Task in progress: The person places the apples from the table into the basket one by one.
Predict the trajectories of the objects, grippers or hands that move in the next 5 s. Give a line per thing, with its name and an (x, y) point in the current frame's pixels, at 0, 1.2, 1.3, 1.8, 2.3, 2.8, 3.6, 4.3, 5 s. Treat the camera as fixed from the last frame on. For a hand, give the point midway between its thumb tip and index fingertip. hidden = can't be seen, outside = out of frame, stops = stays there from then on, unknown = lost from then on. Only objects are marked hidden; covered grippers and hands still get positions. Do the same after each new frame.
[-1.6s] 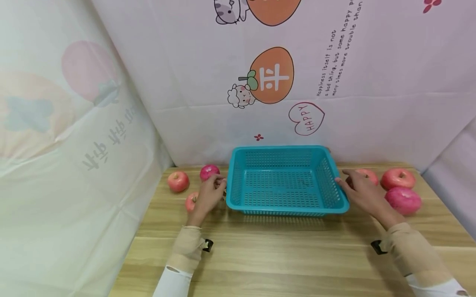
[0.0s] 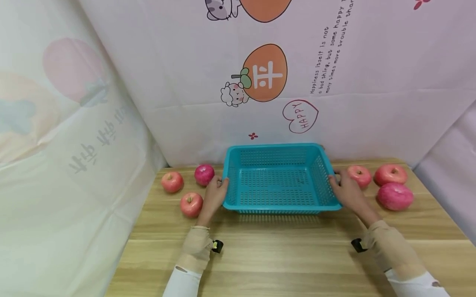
teal plastic basket: (279, 181) (278, 183) (278, 184) (278, 189) (278, 195) (280, 198) (281, 204) stops
left hand: (232, 179) (230, 184) (231, 184) (231, 186) (229, 192) (231, 197) (231, 207) stops
right hand: (336, 172) (335, 175) (336, 176) (338, 180) (340, 186) (341, 192) (344, 198) stops

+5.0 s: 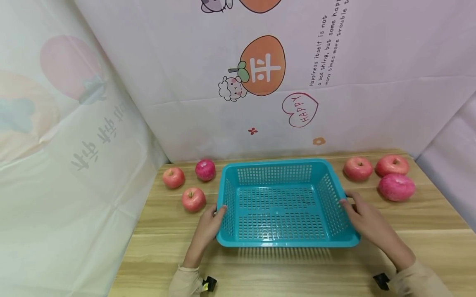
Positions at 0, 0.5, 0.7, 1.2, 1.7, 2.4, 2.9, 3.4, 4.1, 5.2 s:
right hand: (347, 196) (351, 174) (351, 167) (356, 160) (354, 157) (355, 159) (352, 162) stops

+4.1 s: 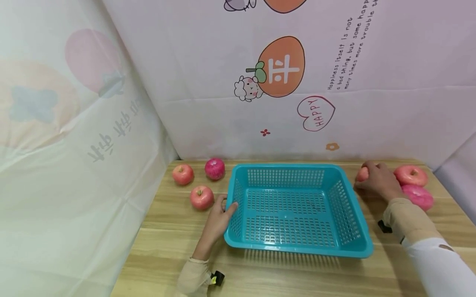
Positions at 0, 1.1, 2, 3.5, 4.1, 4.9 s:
red apple: (366, 175) (369, 174) (366, 171) (356, 167) (348, 167) (333, 169)
right hand: (366, 176) (368, 173) (364, 171) (354, 165) (344, 166) (329, 168)

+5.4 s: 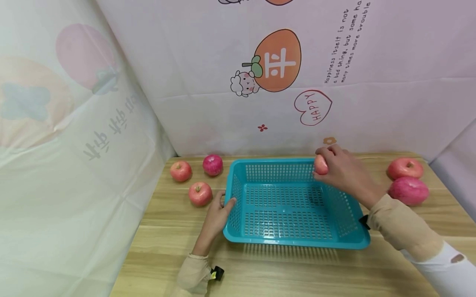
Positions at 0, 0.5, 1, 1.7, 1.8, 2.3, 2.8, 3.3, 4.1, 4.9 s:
red apple: (324, 165) (318, 166) (314, 167) (303, 169) (300, 170) (294, 173) (286, 176) (279, 180) (268, 183) (260, 188)
right hand: (320, 164) (314, 165) (311, 166) (299, 169) (297, 170) (290, 173) (283, 177) (276, 180) (265, 184) (258, 188)

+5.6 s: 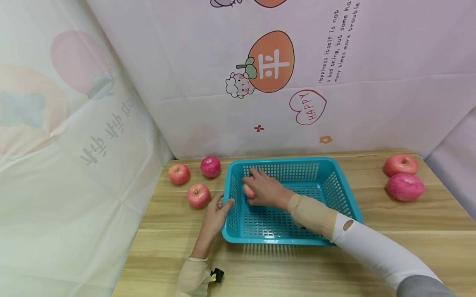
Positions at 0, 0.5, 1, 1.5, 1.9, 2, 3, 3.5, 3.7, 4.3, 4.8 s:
right hand: (250, 192) (249, 189) (247, 194) (247, 193) (247, 193) (247, 192) (268, 188) (281, 188) (285, 188) (302, 183) (314, 180)

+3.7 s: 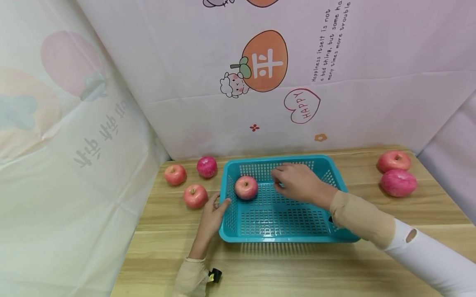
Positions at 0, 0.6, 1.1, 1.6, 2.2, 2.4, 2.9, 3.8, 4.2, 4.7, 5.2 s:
right hand: (281, 186) (297, 181) (310, 178) (325, 172) (344, 166) (351, 164) (363, 163) (383, 168) (389, 168) (388, 171) (388, 176)

